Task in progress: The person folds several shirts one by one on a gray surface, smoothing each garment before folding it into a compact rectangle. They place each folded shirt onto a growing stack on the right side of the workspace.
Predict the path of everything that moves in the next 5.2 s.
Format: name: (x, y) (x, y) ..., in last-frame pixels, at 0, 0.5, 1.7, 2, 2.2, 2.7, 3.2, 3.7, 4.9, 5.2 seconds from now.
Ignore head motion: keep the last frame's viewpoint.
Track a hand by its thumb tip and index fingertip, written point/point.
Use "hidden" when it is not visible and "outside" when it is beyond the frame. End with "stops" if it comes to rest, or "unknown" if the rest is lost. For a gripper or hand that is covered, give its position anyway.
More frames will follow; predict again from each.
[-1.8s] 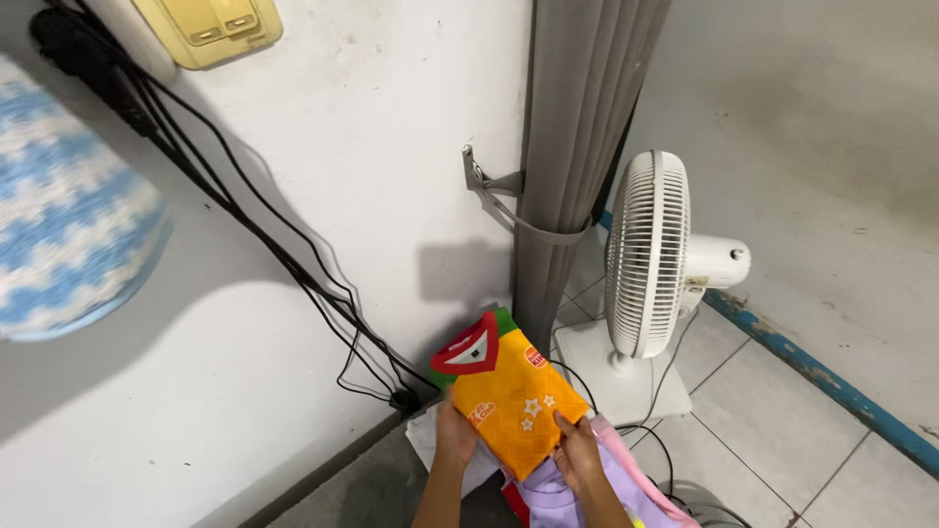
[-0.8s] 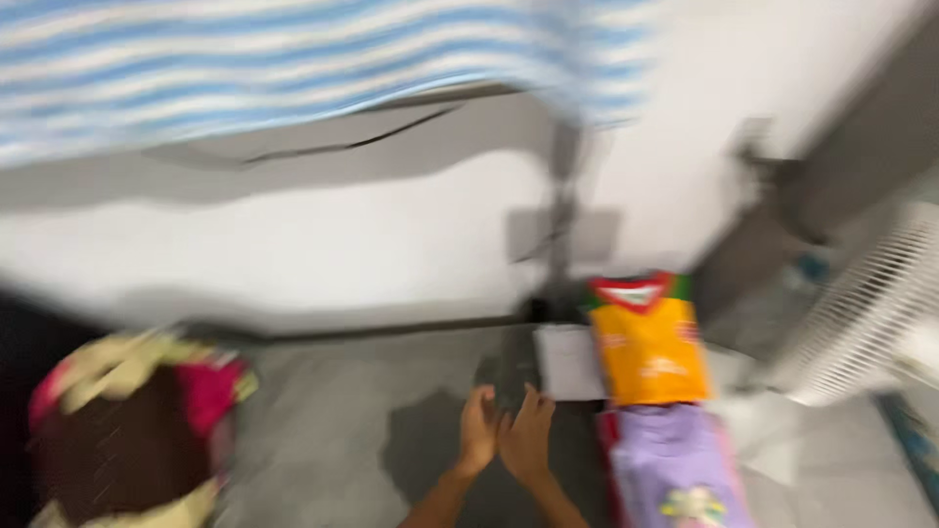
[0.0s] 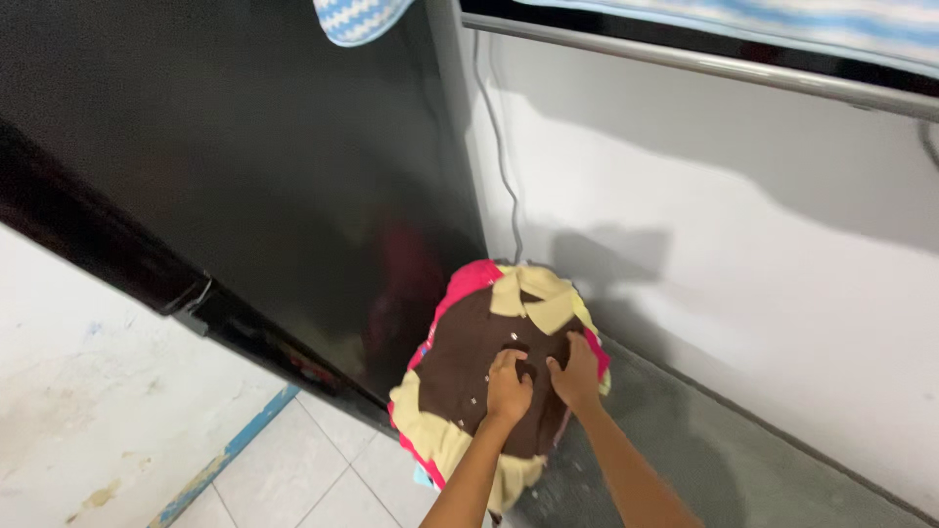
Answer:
brown shirt with beige collar and ruffle: (489, 374) (485, 401) outside (773, 519) (761, 491) (746, 503) outside outside (776, 526) outside
left hand: (525, 376)/(522, 354) (493, 340)/(488, 302) (724, 382)/(745, 379) (632, 438)/(605, 420) (636, 462)/(594, 428) (612, 445)/(593, 435) (613, 493)/(592, 470) (678, 496)/(675, 455) (698, 430)/(687, 405) (709, 429)/(699, 406)
right hand: (552, 360)/(572, 335) (547, 369)/(558, 347) outside/(781, 519) outside outside outside outside outside (716, 383)/(717, 392) (742, 390)/(764, 368)

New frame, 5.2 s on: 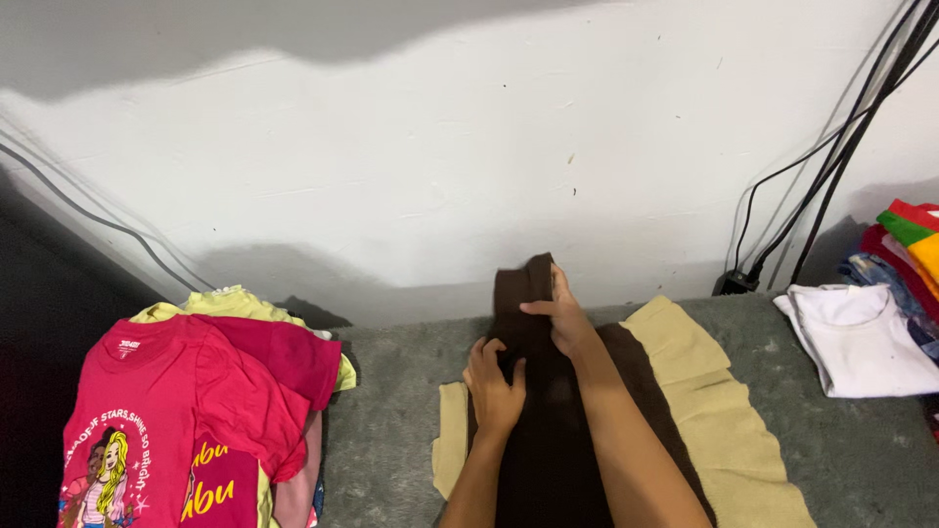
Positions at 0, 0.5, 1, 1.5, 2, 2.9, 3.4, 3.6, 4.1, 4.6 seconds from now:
brown shirt with beige collar and ruffle: (594, 425) (592, 432) (583, 433) (582, 437) (586, 459) (599, 439) (585, 420) (582, 424) (577, 432) (579, 416)
left hand: (521, 359)/(500, 340) (536, 371)/(517, 338) (525, 439)/(507, 396) (533, 508)/(529, 458) outside (451, 439)/(491, 430) (494, 463)/(467, 432) (474, 479)/(467, 440) (486, 500)/(464, 447) (474, 437)/(437, 394)
right hand: (526, 300)/(540, 269) (614, 373)/(621, 335) (631, 449)/(646, 405) (638, 506)/(640, 456) outside (563, 436)/(541, 388) outside/(708, 498) outside/(735, 523) (736, 489)/(728, 472) (705, 444)/(743, 412)

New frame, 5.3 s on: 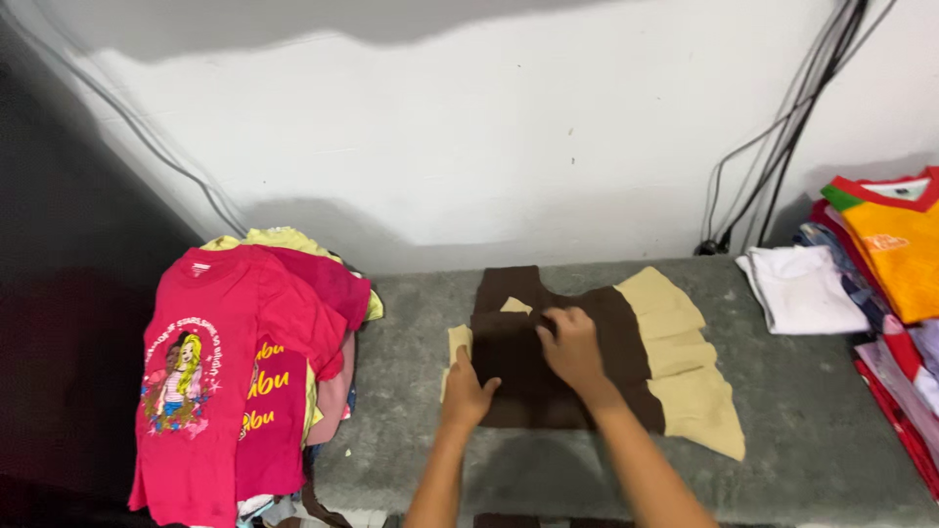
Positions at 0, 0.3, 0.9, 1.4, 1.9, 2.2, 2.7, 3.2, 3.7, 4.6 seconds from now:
brown shirt with beige collar and ruffle: (580, 359) (594, 356) (570, 352) (574, 353) (570, 357) (585, 352) (572, 348) (573, 361) (575, 349) (575, 379)
left hand: (497, 382)/(462, 346) (496, 384)/(462, 348) (482, 384)/(484, 376) (480, 395)/(490, 383) (502, 372)/(483, 373) (501, 379)/(487, 380) (532, 398)/(529, 362) (538, 393)/(533, 362) (533, 389)/(508, 350) (490, 288)/(481, 294)
right hand: (543, 329)/(547, 315) (490, 328)/(486, 326) (612, 388)/(614, 355) (635, 400)/(622, 385) (538, 353)/(541, 335) (534, 330)/(547, 332) (576, 397)/(594, 352) (604, 393)/(618, 352) (614, 394)/(632, 353) (640, 317)/(627, 298)

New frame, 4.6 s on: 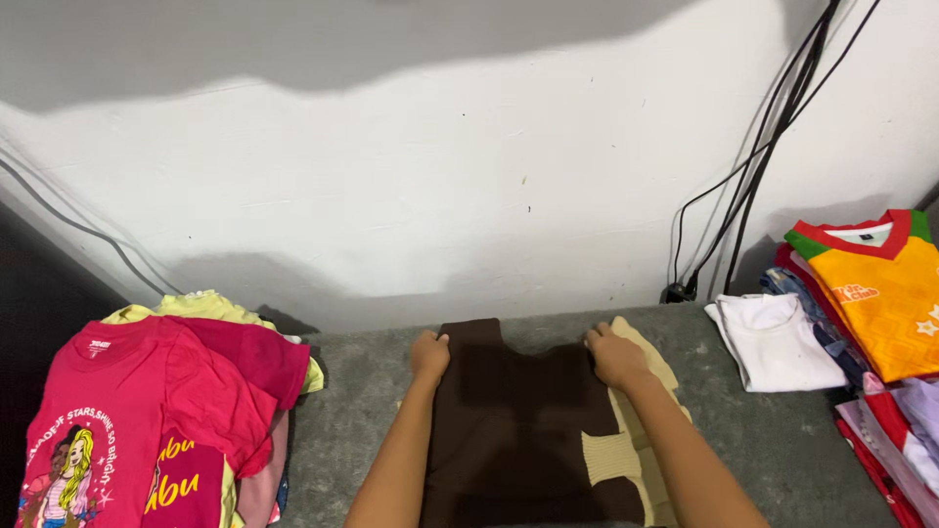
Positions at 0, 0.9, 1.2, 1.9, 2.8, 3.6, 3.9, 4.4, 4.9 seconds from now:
brown shirt with beige collar and ruffle: (540, 428) (537, 442) (545, 437) (538, 437) (531, 450) (536, 446) (542, 447) (533, 441) (525, 438)
left hand: (445, 331)/(437, 338) (446, 410)/(425, 419) (447, 394)/(432, 389) (449, 402)/(449, 396) (491, 414)/(484, 398) (472, 408)/(451, 380) (458, 413)/(438, 385) (542, 436)/(525, 397) (595, 425)/(582, 389)
right hand: (603, 358)/(589, 337) (557, 400)/(557, 381) (462, 364)/(470, 347) (516, 346)/(516, 321) (557, 423)/(569, 396) (557, 403)/(573, 364) (592, 412)/(602, 378) (551, 417)/(565, 384) (627, 483)/(612, 481)

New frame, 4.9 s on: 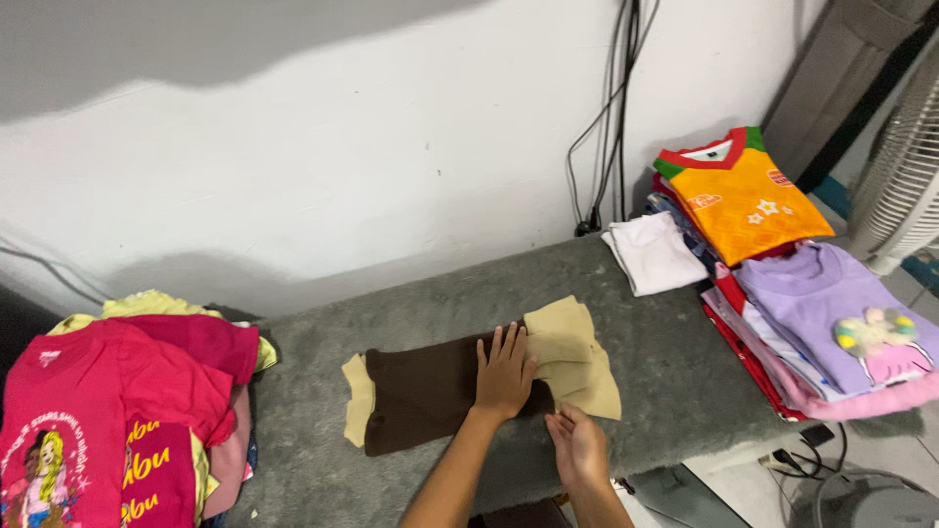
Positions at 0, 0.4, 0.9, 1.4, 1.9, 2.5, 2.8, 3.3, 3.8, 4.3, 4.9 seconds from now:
brown shirt with beige collar and ruffle: (477, 383) (475, 378) (466, 382) (407, 372) (399, 390) (411, 392) (401, 392) (396, 402) (386, 400) (386, 400) (403, 385)
left hand: (532, 357)/(519, 330) (537, 359)/(531, 329) (525, 348)/(528, 323) (369, 349)/(431, 329) (382, 367)/(396, 356) (393, 381)/(372, 347) (378, 372)/(382, 355) (433, 407)/(402, 365) (482, 425)/(484, 435) (426, 449)/(415, 413) (419, 387)/(394, 360)
right hand: (571, 405)/(560, 407) (553, 362)/(552, 360) (534, 332)/(540, 320) (416, 370)/(427, 333) (396, 442)/(398, 372) (535, 368)/(539, 376) (498, 355)/(507, 339) (470, 369)/(480, 341) (463, 462)/(463, 462) (425, 411)/(409, 422) (439, 374)/(440, 342)

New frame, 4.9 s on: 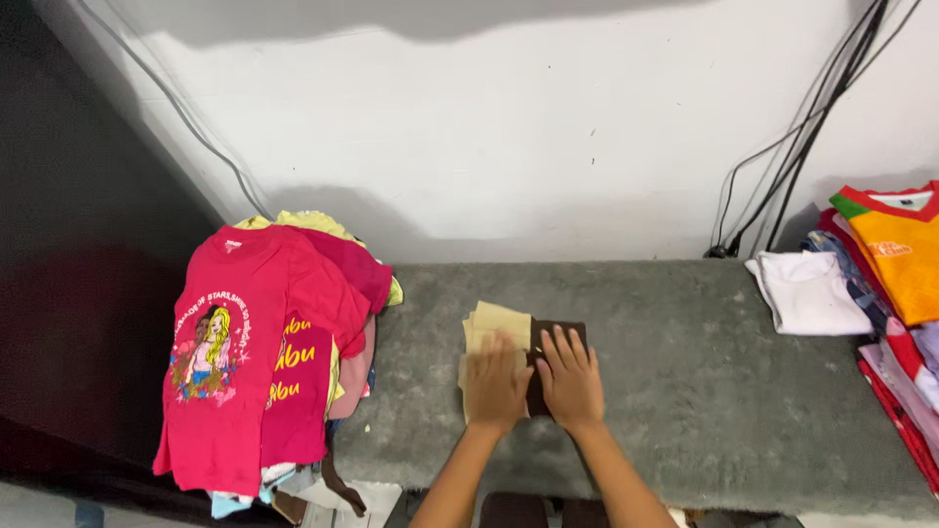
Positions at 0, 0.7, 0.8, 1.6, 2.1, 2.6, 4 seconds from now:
brown shirt with beige collar and ruffle: (525, 361) (527, 383) (529, 384) (579, 394) (573, 394) (578, 396) (568, 396)
left hand: (527, 369)/(507, 338) (525, 360)/(530, 320) (511, 364)/(522, 327) (543, 442)/(558, 424) (519, 395)/(505, 375) (507, 389)/(508, 369) (556, 421)/(548, 421)
right hand: (544, 363)/(551, 333) (551, 350)/(555, 347) (550, 347)/(549, 338) (647, 460)/(630, 444) (531, 358)/(527, 333) (522, 361)/(552, 354) (604, 384)/(606, 388)

